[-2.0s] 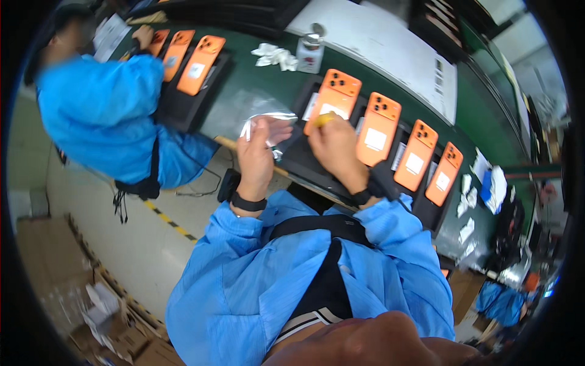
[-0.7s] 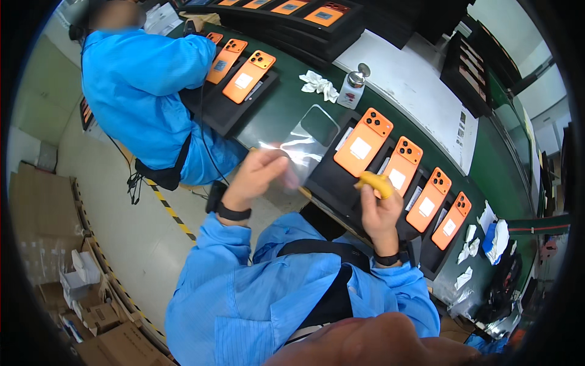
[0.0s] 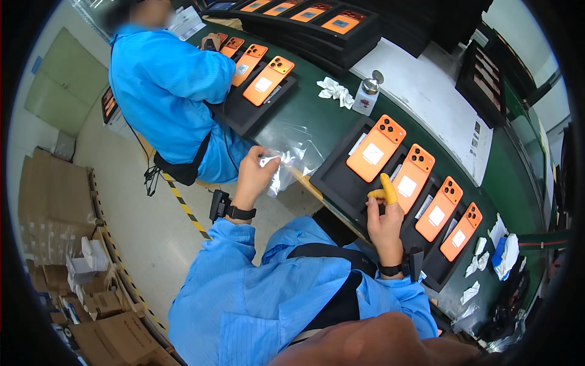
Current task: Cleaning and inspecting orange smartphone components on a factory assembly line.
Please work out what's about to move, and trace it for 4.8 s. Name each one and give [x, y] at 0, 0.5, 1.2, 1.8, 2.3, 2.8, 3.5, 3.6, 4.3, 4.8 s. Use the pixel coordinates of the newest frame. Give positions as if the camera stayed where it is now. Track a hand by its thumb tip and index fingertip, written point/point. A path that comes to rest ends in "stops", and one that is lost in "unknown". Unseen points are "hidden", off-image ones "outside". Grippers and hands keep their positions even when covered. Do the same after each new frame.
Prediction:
clear plastic film packet: [289, 163] [294, 151] stops
left hand: [277, 157]/[269, 153] [283, 157]/[265, 133] [335, 190]/[346, 181] [361, 210]/[359, 204] [367, 201]/[383, 177] [370, 201]/[385, 182] [380, 208]/[391, 186] [381, 208]/[392, 187] [381, 203]/[392, 188] [377, 196]/[387, 183]
right hand: [372, 199]/[382, 177] [372, 200]/[378, 180] [458, 260]/[465, 254] [439, 266]/[455, 262] [432, 257]/[455, 239] [435, 258]/[455, 241] [404, 254]/[418, 236] [405, 254]/[419, 236] [407, 254]/[418, 235] [408, 243]/[421, 227]

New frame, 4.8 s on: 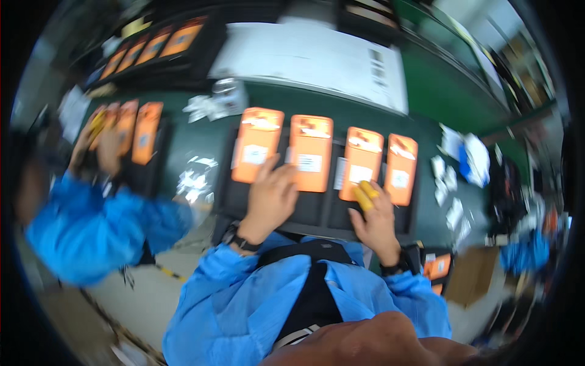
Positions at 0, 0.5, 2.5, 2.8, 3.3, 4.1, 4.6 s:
small white cleaning wipe: [438, 167] [438, 167] [438, 167] [438, 164] [325, 204] [292, 181] [291, 176]
left hand: [292, 185]/[294, 168] [292, 173]/[288, 157] [274, 176]/[277, 170] [282, 178]/[285, 172] [319, 191]/[328, 186] [296, 175]/[281, 146] [241, 104]/[221, 74]
right hand: [353, 211]/[357, 189] [368, 197]/[369, 179] [435, 174]/[441, 172] [439, 161]/[439, 163] [329, 212]/[337, 193] [302, 187]/[305, 177] [303, 180]/[304, 171]

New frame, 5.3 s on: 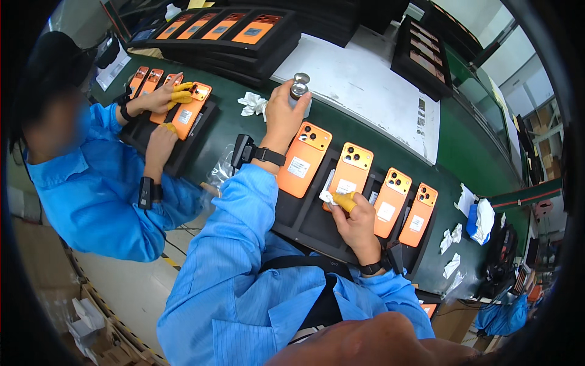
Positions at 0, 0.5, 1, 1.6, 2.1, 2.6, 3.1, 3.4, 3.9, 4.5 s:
small white cleaning wipe: [327, 197] [328, 198] [321, 198] [299, 173] [308, 86] [305, 83] [299, 88] [342, 99] [431, 201] [419, 196]
right hand: [331, 206]/[333, 198] [332, 205]/[335, 198] [327, 207]/[328, 198] [304, 182]/[311, 175] [316, 93]/[318, 88] [309, 91]/[311, 90] [307, 91]/[307, 91] [348, 108]/[348, 105] [434, 209]/[437, 206] [419, 203]/[421, 202]

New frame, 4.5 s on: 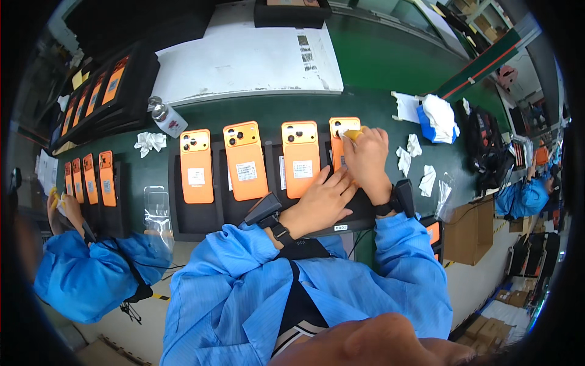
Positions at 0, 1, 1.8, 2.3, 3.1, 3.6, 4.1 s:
small white cleaning wipe: [343, 132] [345, 115] [344, 134] [341, 113] [353, 132] [353, 116] [329, 129]
right hand: [346, 138]/[349, 137] [352, 126]/[351, 116] [352, 145]/[348, 135] [349, 124]/[351, 118] [357, 140]/[358, 139] [357, 127]/[356, 121] [339, 134]/[339, 132]

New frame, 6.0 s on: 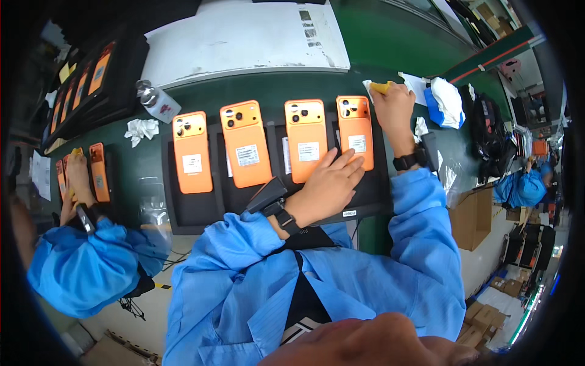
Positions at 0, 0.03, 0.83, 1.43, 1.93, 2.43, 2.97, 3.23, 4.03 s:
small white cleaning wipe: [368, 87] [368, 87] [299, 105] [304, 115] [296, 124] [323, 102] [312, 104] [332, 114] [295, 122]
left hand: [350, 196]/[362, 171] [350, 196]/[362, 172] [340, 204]/[337, 169] [338, 202]/[339, 168] [337, 206]/[337, 173] [338, 209]/[340, 174] [335, 206]/[338, 175] [335, 203]/[340, 173] [333, 201]/[339, 172]
right hand: [369, 97]/[379, 96] [369, 95]/[378, 94] [303, 110]/[310, 111] [311, 122]/[311, 117] [304, 129]/[305, 124] [330, 115]/[330, 109] [320, 115]/[323, 111] [332, 122]/[331, 115] [309, 126]/[310, 122]

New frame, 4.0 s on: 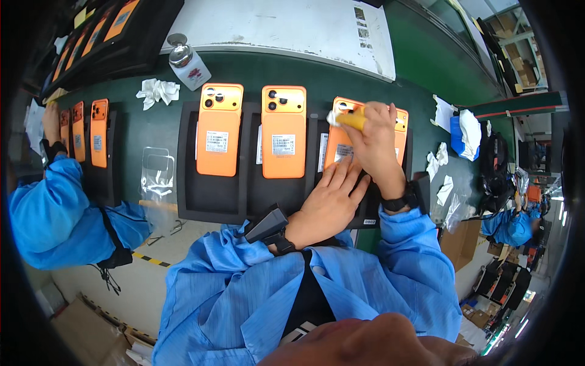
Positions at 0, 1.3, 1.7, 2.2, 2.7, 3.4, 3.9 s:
small white cleaning wipe: [333, 118] [363, 99] [378, 94] [386, 181] [382, 147] [288, 95] [298, 95]
black tray of four orange phones: [303, 167] [303, 167] [303, 167] [308, 166] [319, 167] stops
left hand: [354, 205]/[367, 178] [352, 202]/[365, 175] [349, 197]/[362, 171] [203, 171]/[189, 153] [297, 197]/[291, 166] [325, 200]/[324, 168] [323, 203]/[323, 171]
right hand: [347, 126]/[348, 122] [366, 114]/[370, 111] [382, 106]/[384, 101] [389, 185]/[392, 178] [386, 152]/[387, 143] [296, 101]/[304, 102] [309, 102]/[312, 96]

